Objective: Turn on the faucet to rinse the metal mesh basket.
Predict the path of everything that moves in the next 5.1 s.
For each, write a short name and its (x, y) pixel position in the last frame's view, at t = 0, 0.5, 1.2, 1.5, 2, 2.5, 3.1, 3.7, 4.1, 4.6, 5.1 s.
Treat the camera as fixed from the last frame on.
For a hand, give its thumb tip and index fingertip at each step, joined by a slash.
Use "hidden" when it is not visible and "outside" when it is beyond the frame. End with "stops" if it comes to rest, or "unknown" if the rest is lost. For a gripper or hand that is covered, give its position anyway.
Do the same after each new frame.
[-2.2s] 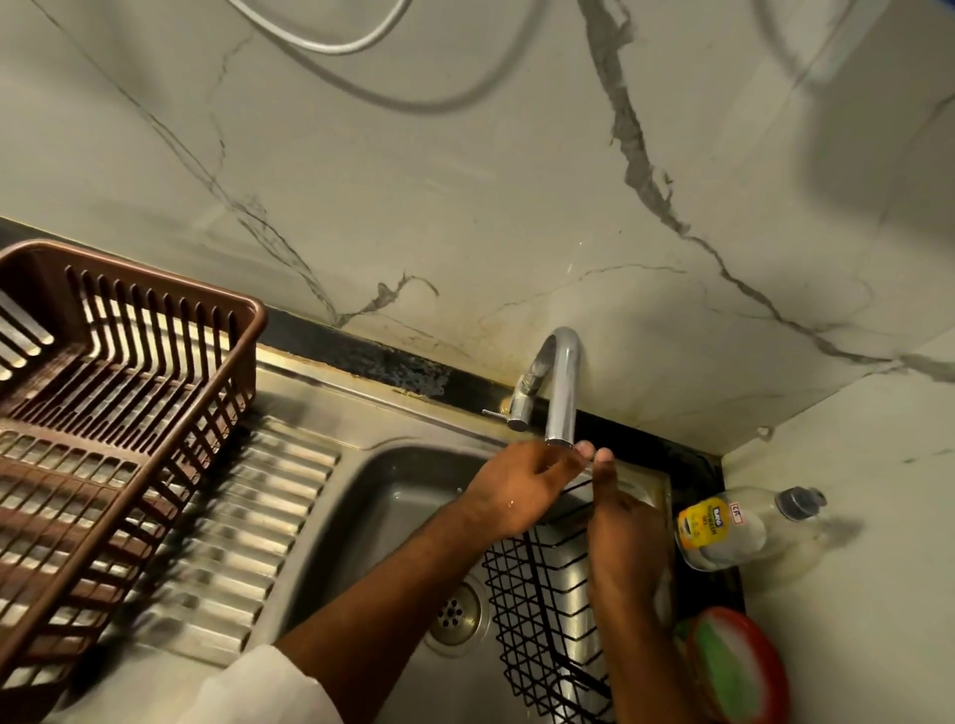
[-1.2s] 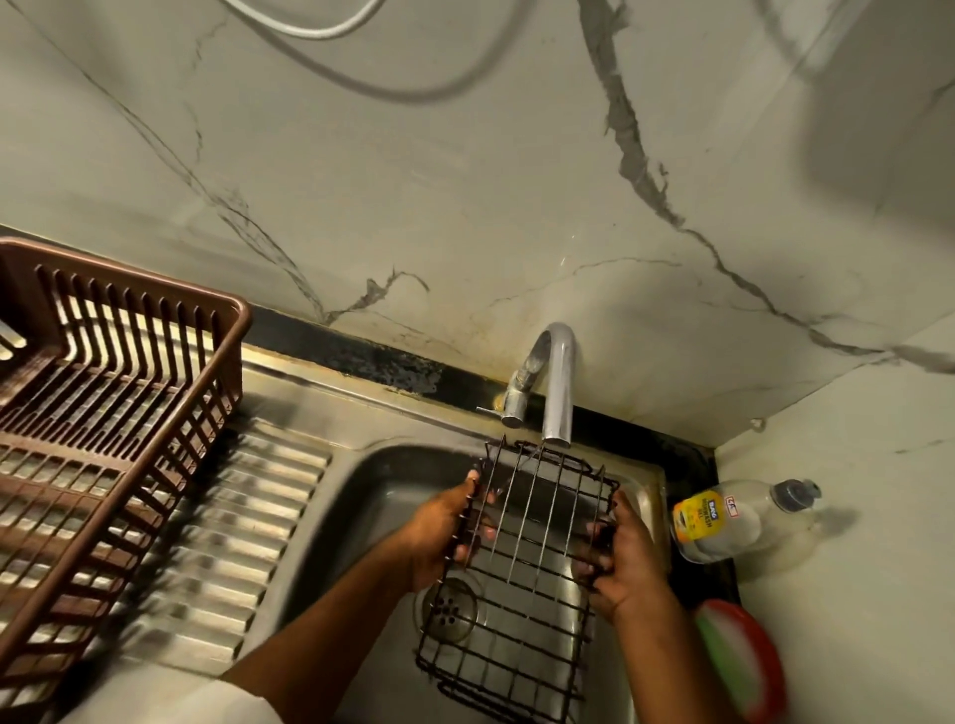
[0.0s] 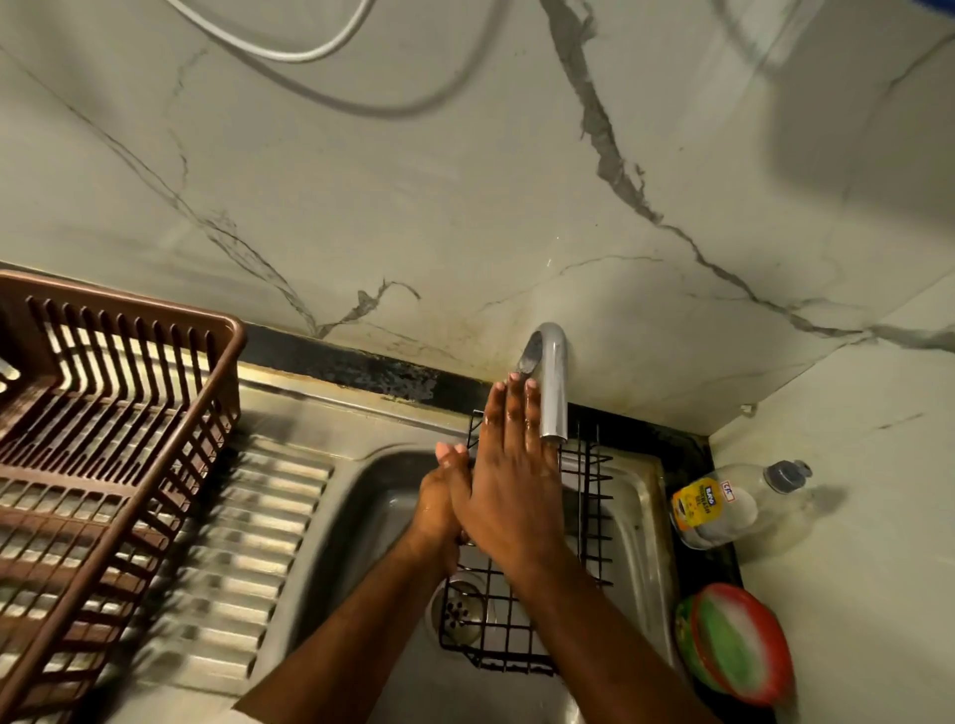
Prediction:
black wire basket: (525, 546) (493, 531) (484, 541) (487, 548) (496, 541) (488, 524) (503, 528) (543, 563) (502, 542) (524, 547) (539, 550)
left hand: (462, 451)/(500, 479) (442, 433)/(464, 463) (430, 447)/(442, 480) (419, 451)/(432, 488) (442, 438)/(457, 480) (530, 584)/(507, 578) (413, 491)/(427, 473) (452, 535)/(467, 538) (414, 529)/(425, 512) (441, 535)/(454, 512) (450, 541)/(468, 522)
right hand: (446, 442)/(505, 379) (454, 497)/(501, 433) (483, 501)/(534, 449) (474, 448)/(525, 394) (584, 564)/(610, 528) (559, 499)/(557, 502) (597, 530)/(583, 509) (462, 514)/(463, 507) (542, 506)/(532, 508) (477, 493)/(456, 490) (459, 487)/(452, 491)

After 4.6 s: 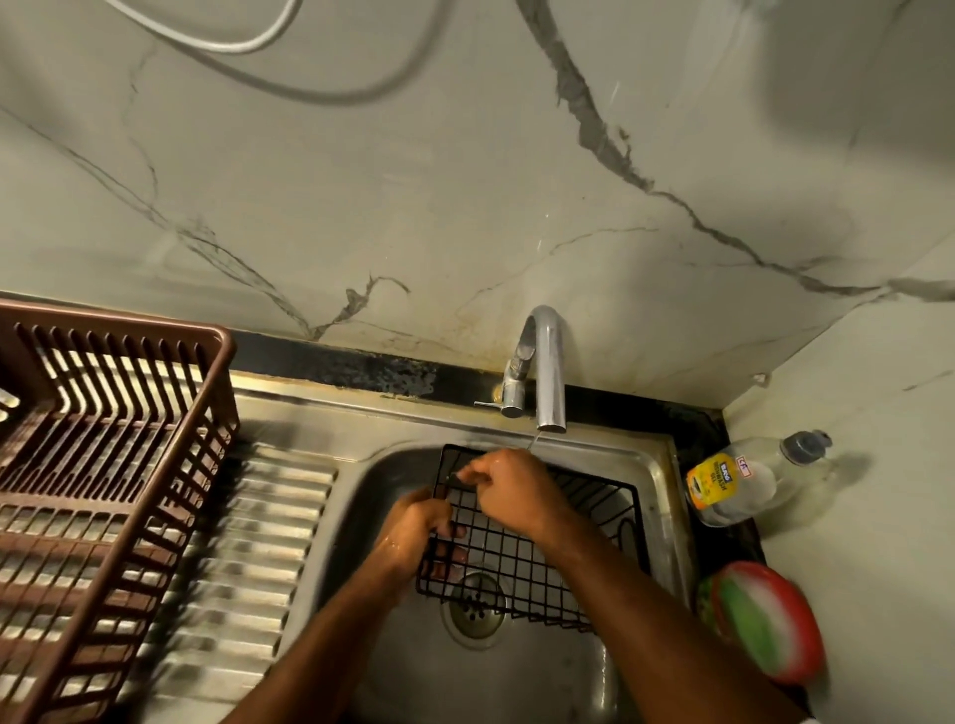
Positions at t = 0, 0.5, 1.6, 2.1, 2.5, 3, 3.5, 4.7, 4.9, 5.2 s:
black wire basket: (534, 537) (550, 539) (480, 547) (525, 596) (521, 586) (525, 585) (524, 588) (535, 581) (538, 554) (551, 554)
left hand: (448, 532)/(461, 507) (458, 536)/(476, 516) (376, 535)/(404, 562) (478, 548)/(476, 475) (461, 535)/(474, 482) (466, 537)/(463, 471) (463, 534)/(453, 472) (458, 538)/(434, 484) (454, 553)/(456, 494) (464, 559)/(481, 515)
right hand: (483, 486)/(461, 484) (463, 481)/(457, 485) (578, 487)/(570, 497) (536, 483)/(520, 477) (475, 506)/(460, 485) (523, 471)/(530, 464) (528, 467)/(530, 461) (532, 500)/(523, 515) (520, 485)/(525, 465) (476, 510)/(450, 500)

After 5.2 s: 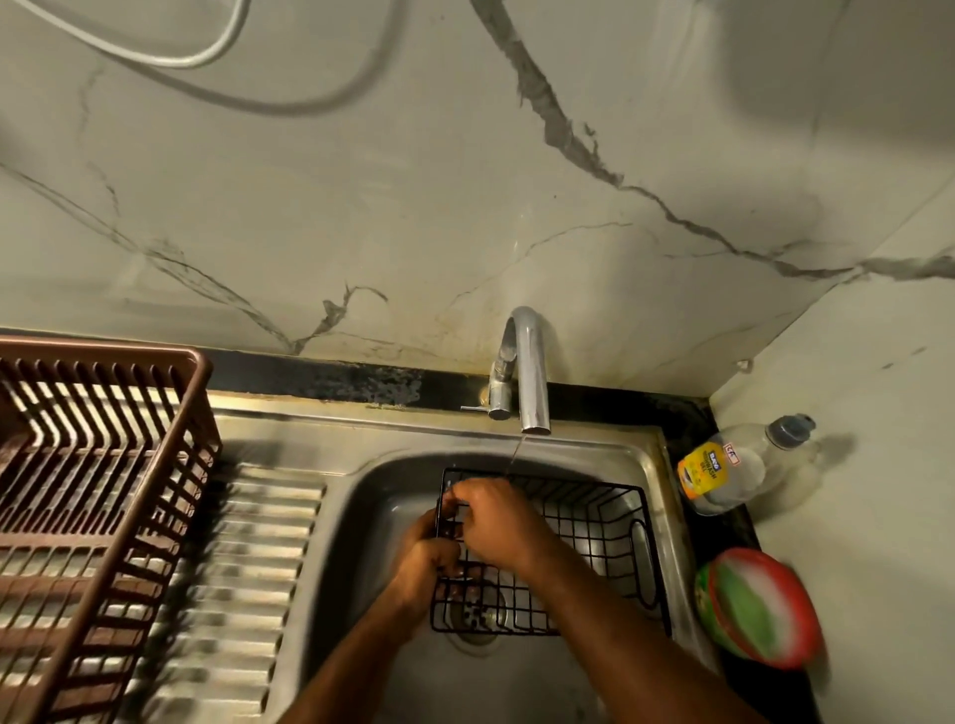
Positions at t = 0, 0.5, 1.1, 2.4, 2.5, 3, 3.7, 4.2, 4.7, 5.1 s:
black wire basket: (546, 555) (515, 532) (518, 537) (490, 538) (488, 540) (498, 598) (523, 586) (536, 569) (536, 561) (534, 553)
left hand: (458, 567)/(473, 520) (429, 561)/(442, 511) (436, 559)/(442, 510) (422, 579)/(422, 536) (415, 563)/(426, 545) (458, 543)/(462, 507) (467, 538)/(475, 500) (481, 542)/(498, 504) (477, 533)/(486, 496) (476, 534)/(483, 489)
right hand: (468, 516)/(442, 507) (521, 484)/(520, 479) (493, 490)/(462, 483) (589, 501)/(574, 497) (585, 480)/(569, 484) (521, 461)/(519, 478) (511, 471)/(513, 468) (495, 501)/(479, 469) (496, 493)/(479, 467) (501, 485)/(478, 468)

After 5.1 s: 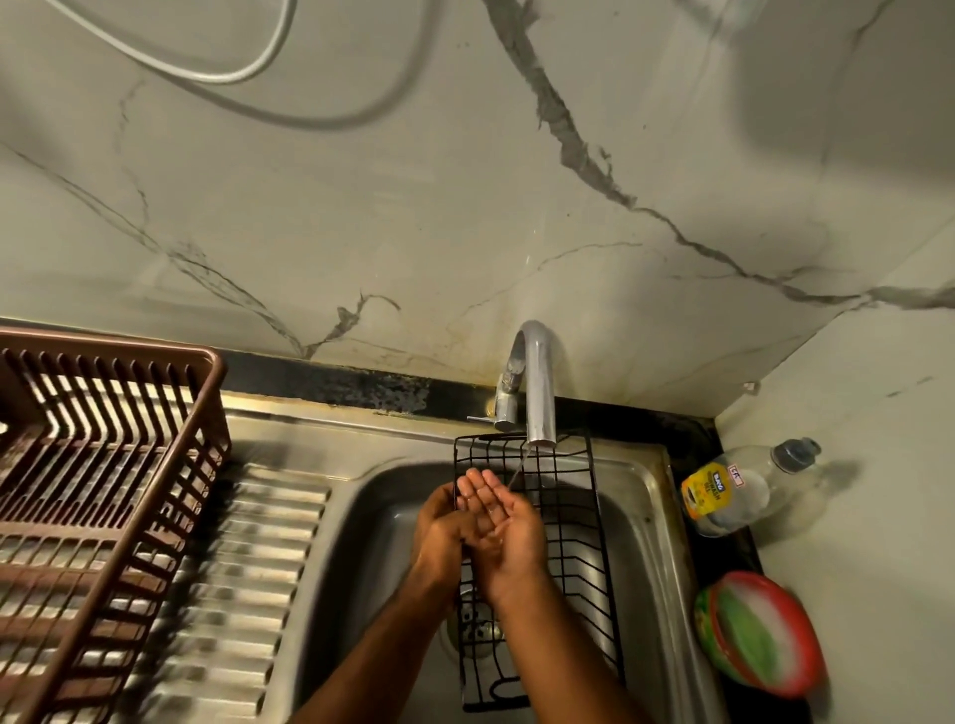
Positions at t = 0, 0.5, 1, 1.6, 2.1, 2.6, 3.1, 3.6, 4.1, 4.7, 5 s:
black wire basket: (534, 567) (515, 571) (516, 587) (516, 592) (521, 578) (525, 579) (522, 569) (504, 571) (493, 553) (496, 600) (507, 614)
left hand: (477, 545)/(486, 500) (467, 494)/(476, 496) (475, 504)/(475, 496) (484, 511)/(486, 507) (497, 499)/(492, 488) (490, 496)/(494, 495) (495, 486)/(496, 490) (462, 504)/(474, 494) (431, 507)/(449, 492) (447, 536)/(455, 521) (462, 546)/(470, 548)
right hand: (504, 497)/(481, 480) (475, 584)/(455, 503) (517, 555)/(491, 546) (514, 620)/(514, 620) (475, 642)/(481, 644) (476, 537)/(473, 573) (474, 610)/(451, 631) (494, 511)/(478, 487) (486, 482)/(468, 469) (520, 565)/(520, 545) (555, 599)/(551, 586)

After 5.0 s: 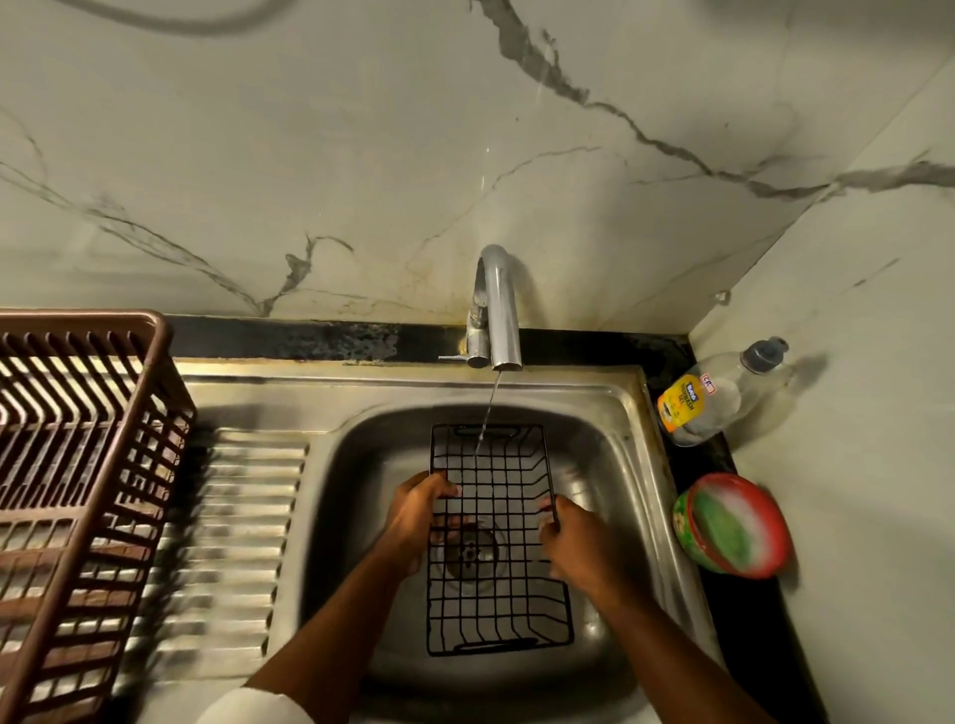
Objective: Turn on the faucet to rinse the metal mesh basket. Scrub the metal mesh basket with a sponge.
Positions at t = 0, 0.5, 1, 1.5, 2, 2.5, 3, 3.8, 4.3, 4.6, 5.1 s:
green sponge: (722, 530) (722, 530) (722, 530) (722, 530) (722, 530) (722, 530) (722, 530) (712, 509) (724, 495) (753, 486) (616, 530)
chrome faucet lever: (454, 358) (454, 358) (454, 358) (454, 358) (467, 342) (477, 336) stops
left hand: (447, 482)/(456, 483) (433, 493)/(435, 507) (439, 493)/(431, 500) (441, 357)/(442, 355) (462, 346)/(469, 351) (454, 406)/(463, 411) (478, 509)/(479, 508) (646, 519)/(631, 509) (594, 511)/(587, 516) (500, 507)/(502, 518) (446, 547)/(446, 550)
right hand: (542, 520)/(537, 509) (532, 531)/(526, 516) (524, 532)/(527, 512) (501, 395)/(506, 377) (490, 370)/(497, 363) (520, 419)/(522, 420) (592, 561)/(585, 555) (717, 532)/(733, 502) (740, 498)/(745, 483) (778, 500)/(781, 497) (643, 544)/(643, 529)

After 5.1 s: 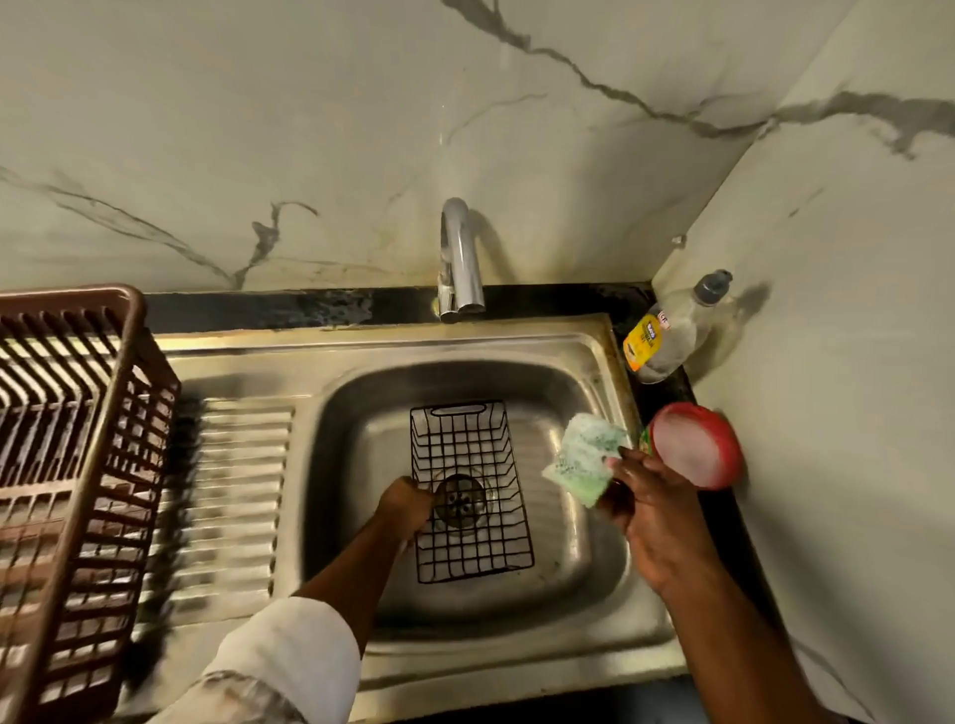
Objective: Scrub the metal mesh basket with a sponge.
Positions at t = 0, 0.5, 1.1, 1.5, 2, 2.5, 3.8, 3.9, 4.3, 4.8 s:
black wire basket: (469, 491) (486, 493) (501, 487) (499, 478) (481, 458) (497, 462) (470, 453) stops
green sponge: (585, 457) (546, 459) (487, 407) (426, 415) (451, 511) (456, 387) (569, 363) (589, 337) (485, 392) (519, 332)
left hand: (434, 493)/(434, 496) (440, 494)/(442, 495) (446, 499)/(455, 488) (450, 493)/(448, 460) (430, 475)/(432, 455) (444, 481)/(446, 451) (405, 440)/(433, 441) (393, 430)/(440, 442) (394, 441)/(451, 461) (394, 435)/(443, 463)
right hand: (608, 465)/(607, 451) (569, 461)/(562, 444) (494, 412)/(494, 386) (462, 457)/(439, 416) (470, 511)/(446, 496) (480, 387)/(461, 362) (597, 365)/(587, 333) (605, 337)/(601, 306) (525, 416)/(484, 392) (538, 336)/(522, 316)

